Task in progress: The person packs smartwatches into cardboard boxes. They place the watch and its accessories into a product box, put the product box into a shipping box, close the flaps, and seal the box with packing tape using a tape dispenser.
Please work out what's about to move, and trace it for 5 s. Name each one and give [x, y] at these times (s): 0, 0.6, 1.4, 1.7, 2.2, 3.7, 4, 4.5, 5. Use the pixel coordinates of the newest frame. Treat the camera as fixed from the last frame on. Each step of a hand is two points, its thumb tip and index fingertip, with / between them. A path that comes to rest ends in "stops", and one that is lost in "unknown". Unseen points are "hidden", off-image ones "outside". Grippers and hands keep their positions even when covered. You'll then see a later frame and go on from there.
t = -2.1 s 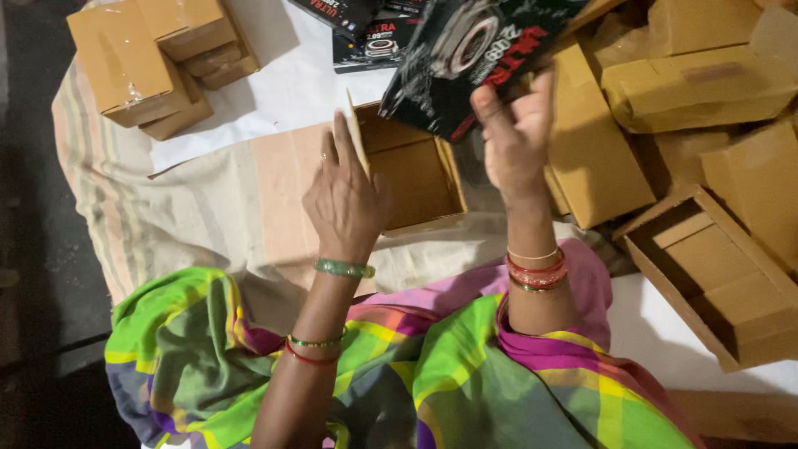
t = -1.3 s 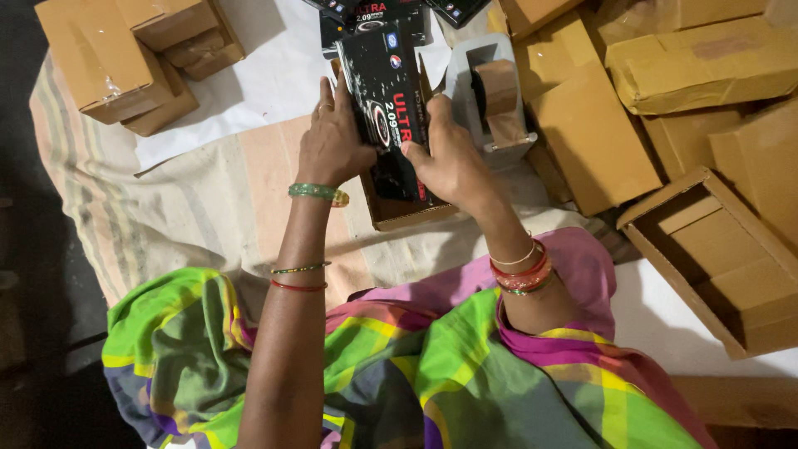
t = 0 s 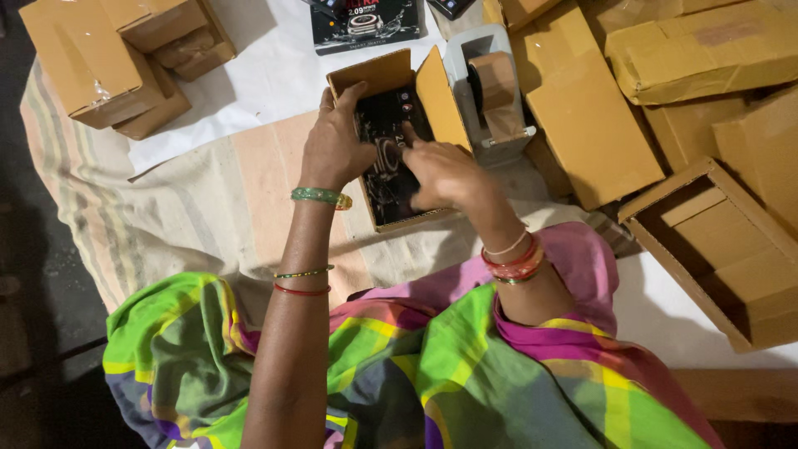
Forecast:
brown cardboard shipping box: [397, 143] [399, 141] [403, 144] [396, 149] [404, 155] [374, 137] [372, 129] stops
left hand: [367, 150]/[359, 84] [382, 141]/[360, 64] [354, 120]/[342, 82] [338, 132]/[346, 86] [398, 172]/[366, 118] [341, 104]/[308, 85] [344, 122]/[302, 103] [338, 130]/[312, 128] [403, 131]/[317, 111]
right hand: [423, 202]/[416, 167] [438, 185]/[426, 175] [452, 127]/[447, 105] [445, 204]/[433, 109] [442, 182]/[432, 88] [433, 189]/[402, 140] [448, 147]/[430, 119] [428, 161]/[430, 106] [473, 104]/[485, 82]

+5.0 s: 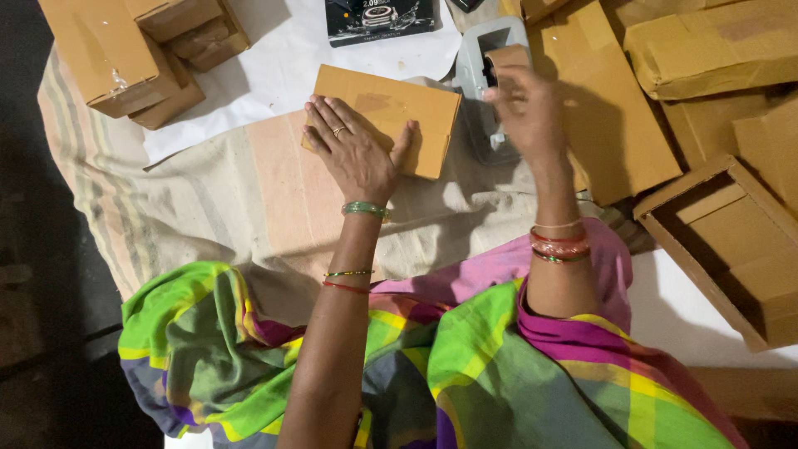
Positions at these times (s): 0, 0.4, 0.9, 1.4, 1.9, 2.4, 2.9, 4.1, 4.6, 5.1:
strip of brown packing tape: hidden [514, 113] [518, 108] [522, 120] [522, 119] [518, 113] [378, 109] hidden hidden [390, 121]
left hand: [411, 121]/[325, 100] [415, 124]/[322, 99] [412, 122]/[316, 100] [414, 124]/[319, 102] [420, 128]/[323, 101] [432, 153]/[328, 94] [415, 151]/[327, 91] [405, 156]/[336, 99] [388, 135]/[332, 93] [350, 97]/[296, 78]
right hand: [482, 94]/[494, 73] [512, 113]/[532, 123] [538, 112]/[540, 106] [520, 141]/[528, 145] [531, 144]/[538, 151] [527, 114]/[534, 111] [381, 121]/[384, 115] [386, 147]/[378, 122] [376, 145]/[372, 102] [421, 118]/[479, 80]

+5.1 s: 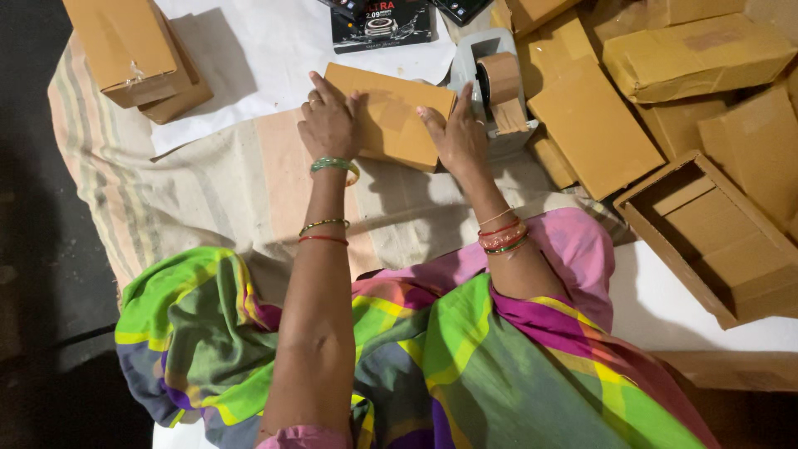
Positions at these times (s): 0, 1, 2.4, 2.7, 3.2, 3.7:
brown cardboard shipping box: [387, 116] [377, 128] [379, 136] stops
left hand: [357, 91]/[308, 73] [324, 145]/[317, 124] [346, 140]/[323, 123] [326, 137]/[311, 124] [342, 138]/[322, 139] [354, 167]/[335, 148]
right hand: [420, 112]/[472, 82] [448, 143]/[426, 97] [412, 134]/[441, 94] [432, 112]/[434, 99] [439, 108]/[442, 115] [444, 103]/[450, 82]

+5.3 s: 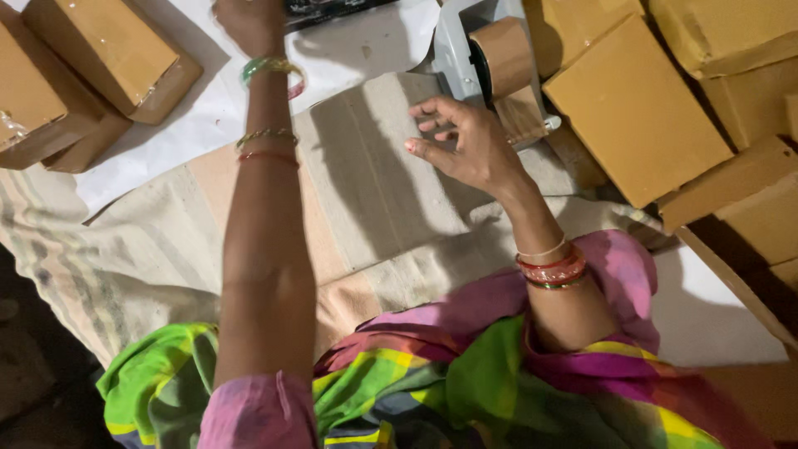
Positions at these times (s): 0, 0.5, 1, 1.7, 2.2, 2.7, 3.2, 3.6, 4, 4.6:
black ULTRA smartwatch box lid: hidden hidden [301, 64] [314, 176] [319, 178] [350, 126] [370, 118] [384, 127] [371, 142] [350, 195]
white plastic watch tray: hidden hidden hidden hidden hidden [336, 164] [318, 194] [315, 200] [318, 193] [299, 189]
black watch strap with buckle: hidden hidden hidden hidden hidden [350, 163] [329, 198] [326, 204] [332, 195] hidden
white charging cable: hidden hidden hidden hidden hidden [323, 181] [301, 205] [299, 208] [300, 194] [292, 206]
silver smartwatch body: hidden hidden hidden hidden hidden [282, 138] [266, 164] [264, 168] [270, 161] [243, 167]
right hand: [408, 146]/[414, 112] [411, 146]/[412, 119] [459, 69]/[444, 55] [350, 207]/[359, 148] [349, 208]/[357, 149] [380, 166]/[393, 116] [399, 152]/[415, 111] [441, 106]/[430, 101] [416, 155]/[423, 119] [348, 201]/[360, 184]

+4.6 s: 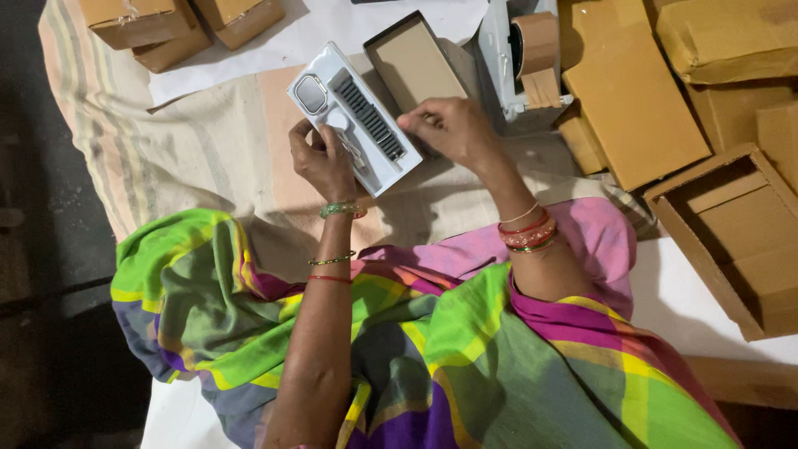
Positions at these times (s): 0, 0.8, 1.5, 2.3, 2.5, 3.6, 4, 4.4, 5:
white plastic watch tray: [355, 120] [405, 99] [391, 79] [317, 123] [318, 133] [340, 125] stops
black ribbed watch strap: [367, 115] [419, 87] [382, 109] [382, 109] [397, 114] [427, 73] [438, 53] [397, 87] [355, 120]
black watch strap with buckle: hidden hidden hidden [407, 134] [407, 134] [447, 115] [460, 93] [449, 98] [434, 106]
white charging cable: [345, 135] [389, 112] hidden hidden hidden [411, 108] stops
silver smartwatch body: [311, 94] [360, 57] [370, 66] [379, 74] stops
left hand: [324, 124]/[317, 122] [323, 120]/[324, 109] [330, 119]/[336, 116] [308, 146]/[280, 120] [299, 148]/[272, 124] [317, 136]/[301, 116] [315, 131]/[301, 116] stops
right hand: [403, 121]/[412, 115] [433, 99]/[425, 76] [408, 136]/[423, 56] [414, 109]/[417, 104] [406, 141]/[414, 102] [438, 96]/[444, 90] [455, 65]/[464, 73] [413, 88]/[414, 94] [380, 105]/[392, 102]

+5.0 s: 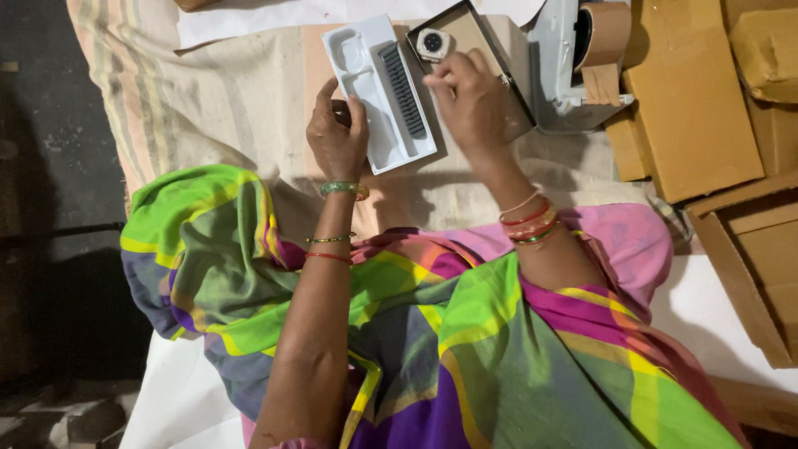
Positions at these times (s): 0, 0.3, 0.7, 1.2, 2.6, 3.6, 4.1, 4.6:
black watch strap with buckle: [483, 87] [475, 90] [475, 95] [411, 78] [402, 94] stops
white charging cable: [476, 85] [476, 85] [476, 85] [476, 85] [400, 94] [374, 110] stops
silver smartwatch body: [433, 44] [433, 44] [433, 44] [433, 44] [433, 44] [435, 63] [481, 34] [489, 51]
right hand: [425, 79]/[438, 78] [477, 85]/[474, 73] [478, 94]/[490, 85] [407, 96]/[409, 81] [406, 110]/[411, 110] [427, 79]/[436, 18] [558, 3]/[482, 7] [565, 10]/[487, 18]

